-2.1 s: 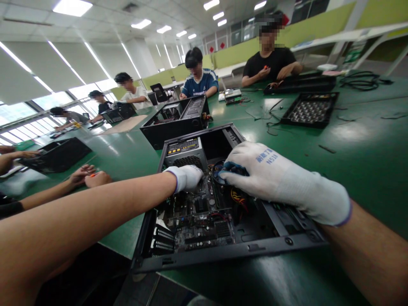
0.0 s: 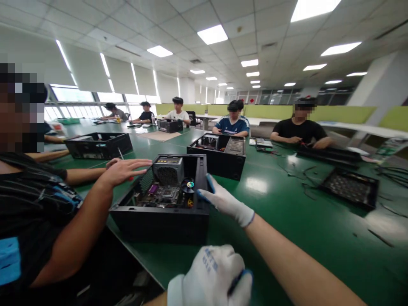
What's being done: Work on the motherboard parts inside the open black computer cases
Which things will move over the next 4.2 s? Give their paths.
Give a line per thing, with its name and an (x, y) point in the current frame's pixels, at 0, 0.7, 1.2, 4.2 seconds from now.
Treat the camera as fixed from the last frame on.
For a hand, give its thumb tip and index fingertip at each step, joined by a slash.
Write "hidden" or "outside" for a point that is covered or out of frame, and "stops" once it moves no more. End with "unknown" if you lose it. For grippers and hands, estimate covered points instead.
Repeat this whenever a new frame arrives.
black computer case with dark motherboard: (167, 197) (134, 172) stops
black computer case with blue motherboard: (218, 156) (218, 156) (223, 156) (277, 274)
left hand: (243, 273)/(238, 271) (215, 205)/(214, 209) (217, 210)/(214, 216) (274, 193)/(266, 195)
right hand: (201, 188)/(207, 172) (227, 176)/(232, 165) (224, 160)/(226, 154) (262, 233)/(262, 215)

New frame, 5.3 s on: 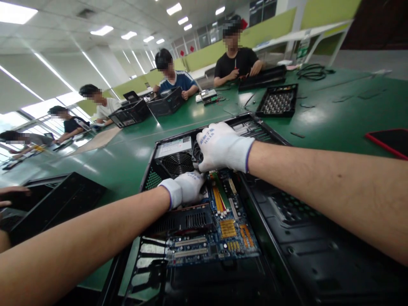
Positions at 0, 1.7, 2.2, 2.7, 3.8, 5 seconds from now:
black computer case with blue motherboard: (220, 217) (220, 217) (220, 217) (220, 217) (220, 217) (207, 219)
black CPU fan: (200, 153) (201, 155) (205, 155) (206, 157) (205, 156) (206, 177)
left hand: (202, 194)/(205, 183) (203, 200)/(208, 182) (201, 200)/(207, 181) (202, 200)/(209, 183) (200, 199)/(209, 181) (153, 302)/(160, 295)

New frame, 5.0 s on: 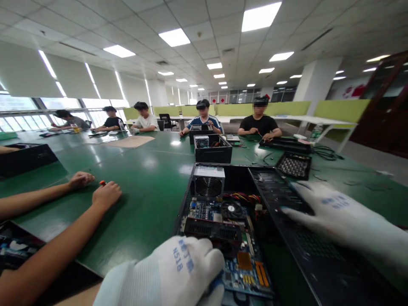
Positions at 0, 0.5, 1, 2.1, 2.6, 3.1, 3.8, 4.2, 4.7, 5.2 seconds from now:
black computer case with blue motherboard: (245, 234) (214, 224) (141, 202) (101, 181) stops
black computer case with green motherboard: (214, 150) (214, 150) (214, 150) (214, 156) (216, 170) (221, 190) (226, 197) (227, 201) (231, 214) (236, 240)
left hand: (213, 273)/(215, 273) (166, 261)/(169, 266) (234, 273)/(232, 257) (227, 250)/(225, 242) (223, 234)/(222, 232) (221, 238)/(223, 234) (219, 225)/(219, 224) (219, 222)/(218, 222) (222, 244)/(219, 248) outside/(223, 291)

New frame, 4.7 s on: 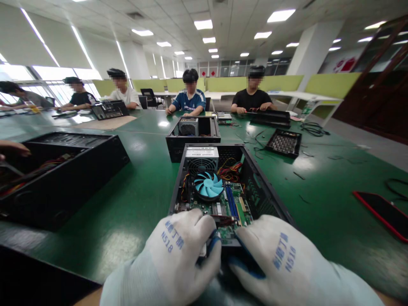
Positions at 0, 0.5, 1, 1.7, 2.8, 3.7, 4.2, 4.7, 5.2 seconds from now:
black computer case with green motherboard: (223, 200) (228, 227) (232, 237) (231, 234) (233, 233) (240, 236) stops
CPU fan with turquoise blades: (209, 185) (209, 185) (206, 203) (238, 184) (231, 182) (235, 183) (241, 182) stops
left hand: (214, 239)/(211, 243) outside/(216, 293) outside/(222, 287) outside/(213, 302) (133, 178)/(150, 194) (217, 250)/(224, 222) (211, 212)/(213, 201) unknown
right hand: (234, 256)/(239, 249) (262, 299)/(249, 280) (212, 215)/(211, 213) (240, 206)/(246, 203) (233, 197)/(233, 183) (240, 191)/(244, 184) (246, 193)/(247, 188) stops

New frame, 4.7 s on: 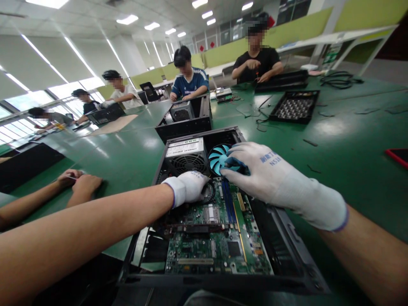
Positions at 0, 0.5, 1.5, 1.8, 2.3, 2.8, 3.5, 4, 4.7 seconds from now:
black computer case with green motherboard: (214, 214) (214, 214) (214, 214) (214, 214) (214, 214) (214, 214) (164, 214) (90, 198) (38, 183)
CPU fan with turquoise blades: (221, 160) (222, 161) (222, 162) (222, 161) (222, 162) (220, 161) (204, 163) stops
right hand: (222, 170)/(228, 167) (223, 171)/(228, 166) (223, 169)/(230, 167) (223, 168)/(231, 167) (223, 168)/(230, 166) (223, 165)/(229, 159) (227, 178)/(229, 159) (132, 170)/(150, 157) (182, 134)/(187, 119)

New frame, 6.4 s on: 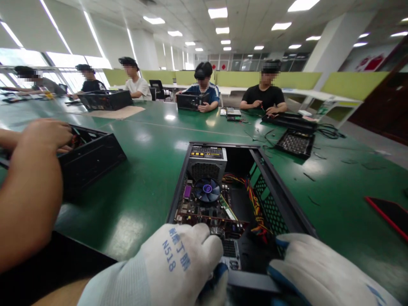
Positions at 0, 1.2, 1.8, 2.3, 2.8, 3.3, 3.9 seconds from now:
black computer case with dark motherboard: (233, 217) (234, 215) (234, 215) (232, 216) (236, 219) (238, 220) (244, 219)
black CPU fan with blue hub: (207, 190) (207, 190) (207, 190) (207, 190) (206, 191) (221, 184) (240, 169)
left hand: (214, 265)/(209, 266) (221, 260)/(212, 271) (220, 258)/(211, 271) (218, 261)/(209, 269) (218, 260)/(212, 271) (216, 262)/(210, 264) (218, 260)/(210, 270)

